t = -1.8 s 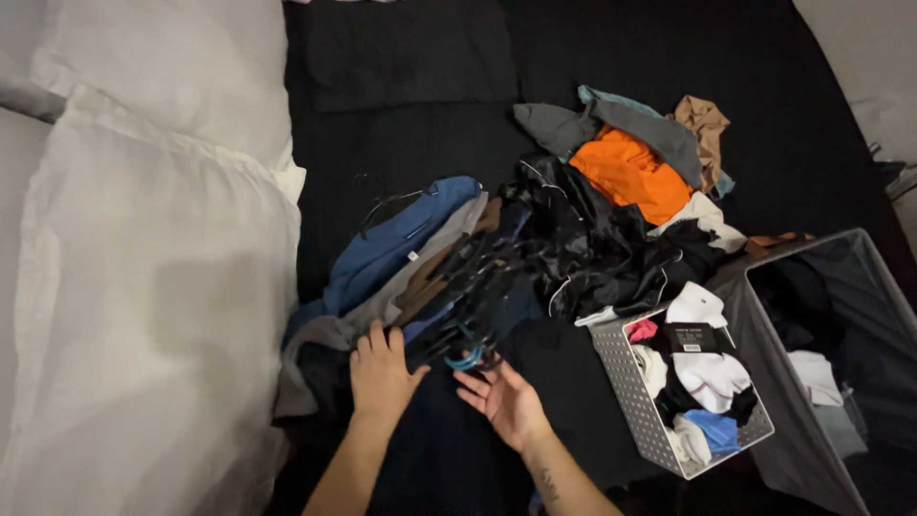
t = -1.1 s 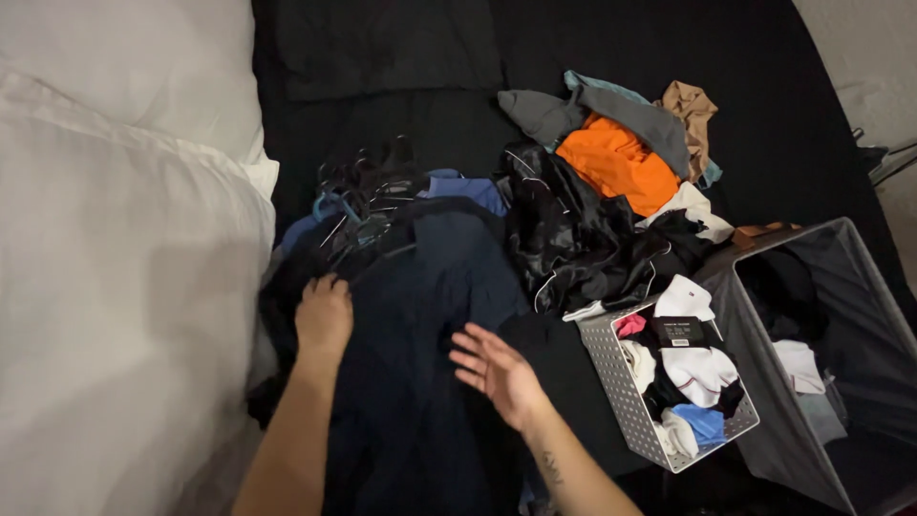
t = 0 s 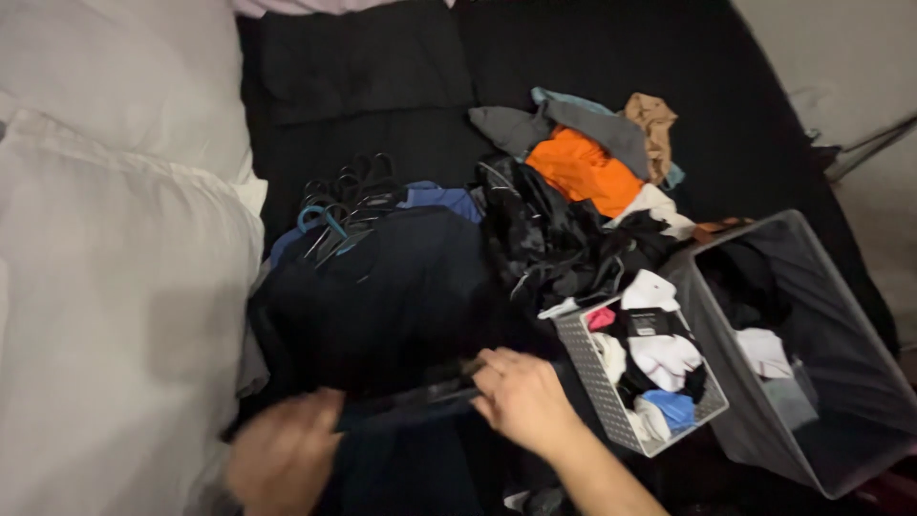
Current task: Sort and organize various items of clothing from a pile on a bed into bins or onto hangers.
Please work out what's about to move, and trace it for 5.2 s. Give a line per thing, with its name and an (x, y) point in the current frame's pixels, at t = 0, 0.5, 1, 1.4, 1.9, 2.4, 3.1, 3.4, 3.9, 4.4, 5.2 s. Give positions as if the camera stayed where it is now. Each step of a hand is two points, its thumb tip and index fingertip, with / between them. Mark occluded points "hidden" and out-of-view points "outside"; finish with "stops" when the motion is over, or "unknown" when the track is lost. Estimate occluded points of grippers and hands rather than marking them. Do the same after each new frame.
bunch of navy shirts on black hangers: (408, 456) outside outside outside outside outside outside outside outside outside hidden
bunch of dark shirts on blue and black hangers: (380, 308) (380, 308) (380, 308) (380, 308) (380, 308) (380, 308) (399, 352) (393, 367) (404, 512) outside outside
left hand: (328, 417)/(331, 395) (468, 490)/(443, 436) outside outside (656, 504)/(650, 475) (374, 357)/(361, 339) (348, 294)/(311, 262) (344, 301)/(324, 287) outside/(376, 474) outside outside
right hand: (479, 404)/(485, 382) outside outside outside outside (488, 438)/(492, 391) (465, 421)/(467, 384) (467, 426)/(467, 395) (499, 478)/(487, 452) outside outside

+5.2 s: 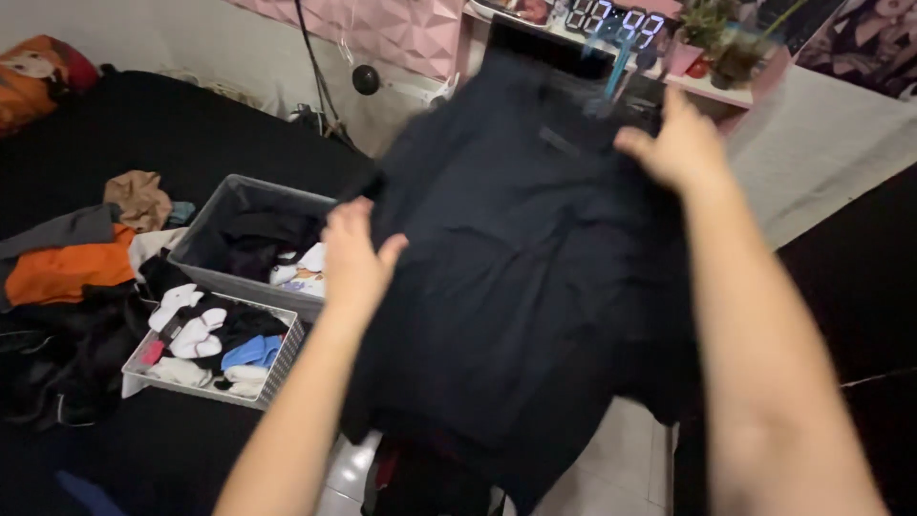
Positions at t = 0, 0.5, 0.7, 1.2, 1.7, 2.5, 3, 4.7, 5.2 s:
bunch of dark shirts on blue and black hangers: (523, 280) (524, 281) (499, 291) stops
bunch of black, blue, gray and brown shirts on hangers: (64, 487) (64, 487) (64, 487) (64, 487) (64, 487) outside outside outside (226, 450)
left hand: (402, 240)/(369, 205) (436, 323)/(426, 284) (398, 323)/(384, 295) (138, 460)/(125, 454) outside outside outside unknown
right hand: (620, 141)/(674, 84) (560, 235)/(576, 204) (497, 223)/(506, 188) (183, 422)/(171, 402) outside/(66, 503) (115, 513)/(107, 492) (54, 506)/(26, 494) outside (358, 387)/(365, 358)

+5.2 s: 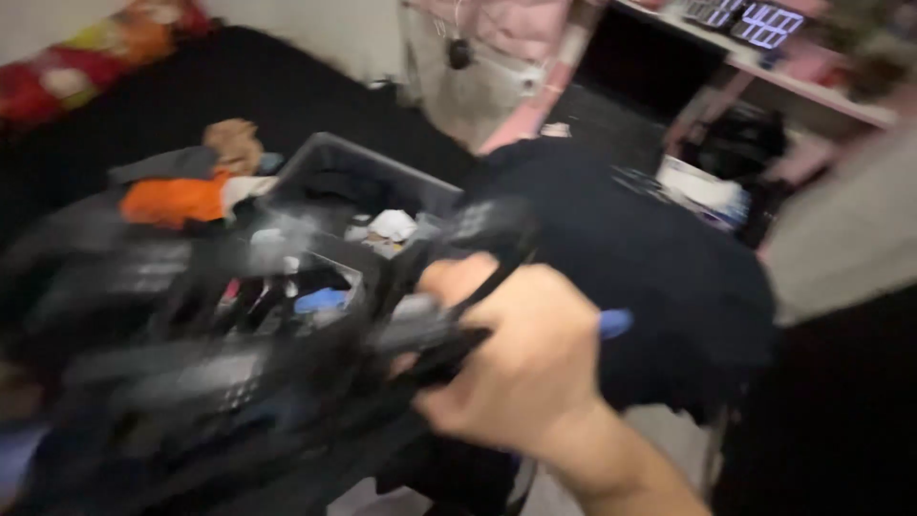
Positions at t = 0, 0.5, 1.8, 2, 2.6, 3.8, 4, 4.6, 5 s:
bunch of black, blue, gray and brown shirts on hangers: (229, 380) (618, 267) (478, 279) stops
black satin pajama shirt with white piping: (151, 268) (151, 268) (151, 268) (151, 268) (151, 268) (151, 268) (141, 273) outside outside
right hand: (404, 334)/(424, 301) (814, 126)/(852, 116) (477, 234)/(482, 210) (369, 317)/(369, 297) (224, 362)/(228, 343) (240, 367)/(240, 360) (235, 360)/(234, 352) (111, 301)/(107, 242) (87, 213)/(67, 207)

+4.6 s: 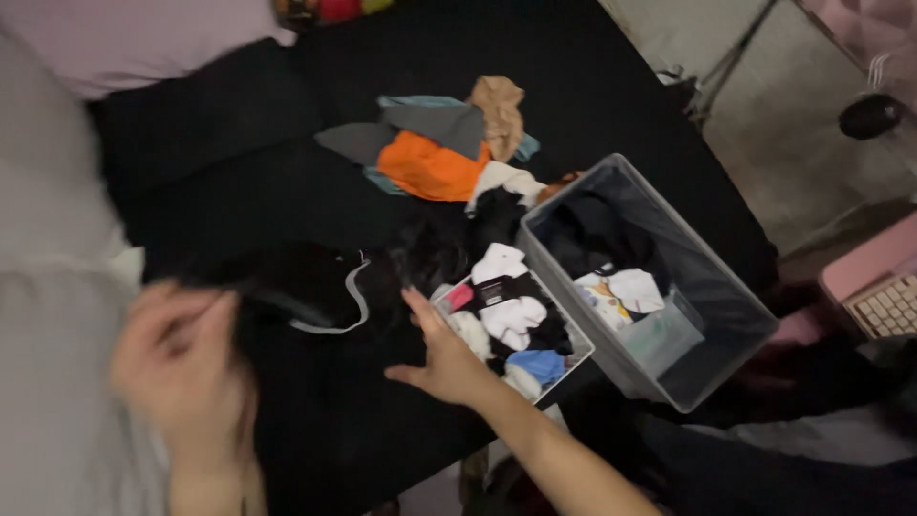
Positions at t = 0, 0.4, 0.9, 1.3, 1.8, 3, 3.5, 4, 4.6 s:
black satin pajama shirt with white piping: (301, 294) (276, 328) (216, 370) (220, 313) (69, 404) (124, 430) (87, 503) (248, 409) (257, 290)
left hand: (225, 300)/(211, 299) (44, 289)/outside outside outside unknown
right hand: (391, 367)/(403, 293) (409, 280)/(393, 266) (387, 283)/(379, 257) (410, 203)/(404, 211) (334, 354)/(333, 349) (284, 338)/(351, 282) (361, 258)/(349, 229) (394, 240)/(408, 222) (359, 105)/(358, 123)

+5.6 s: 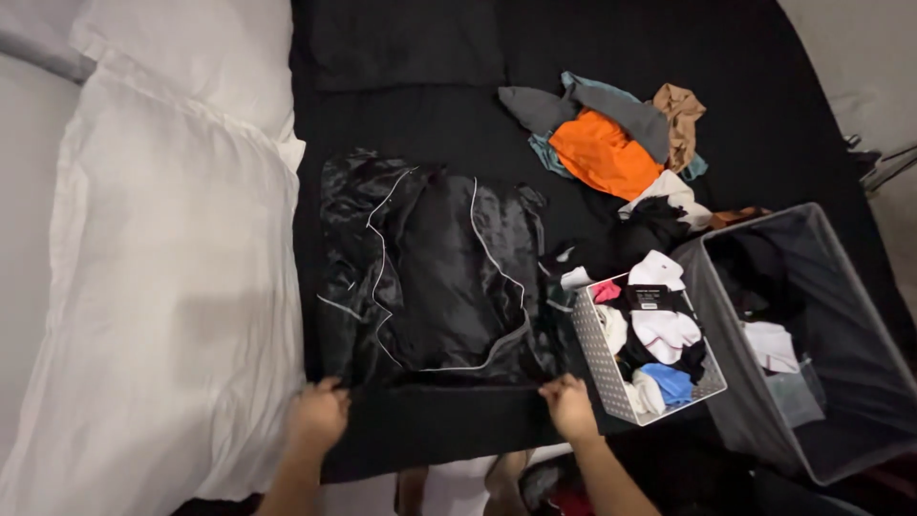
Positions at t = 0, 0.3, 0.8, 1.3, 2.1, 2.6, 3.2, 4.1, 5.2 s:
black satin pajama shirt with white piping: (437, 280) (436, 281) (435, 273) (438, 277) (443, 297) (436, 298) stops
left hand: (346, 398)/(344, 394) (389, 371)/(380, 362) (397, 349)/(380, 343) (447, 391)/(453, 361) (390, 416)/(391, 411) (456, 355)/(445, 347) (412, 350)/(411, 339) (421, 348)/(415, 339) (452, 337)/(446, 335)
right hand: (546, 391)/(543, 390) (521, 366)/(527, 359) (490, 353)/(484, 345) (460, 396)/(457, 392) (512, 408)/(498, 400) (470, 359)/(466, 342) (469, 365)/(465, 350) (482, 371)/(477, 358) (477, 339)/(475, 339)

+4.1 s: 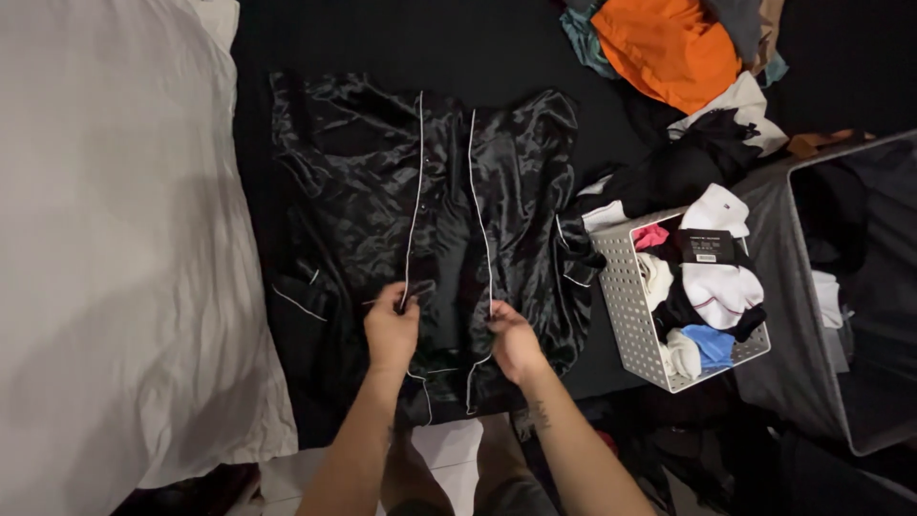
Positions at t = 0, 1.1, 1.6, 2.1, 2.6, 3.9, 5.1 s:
left hand: (413, 297)/(406, 285) (452, 287)/(445, 284) (454, 283)/(449, 280) (453, 285)/(450, 281) (457, 283)/(449, 277) (437, 289)/(418, 284) (363, 330)/(351, 316)
right hand: (486, 320)/(481, 305) (483, 285)/(480, 284) (466, 287)/(468, 286) (462, 291)/(459, 290) (460, 287)/(455, 286) (473, 297)/(478, 287) (418, 404)/(423, 332)

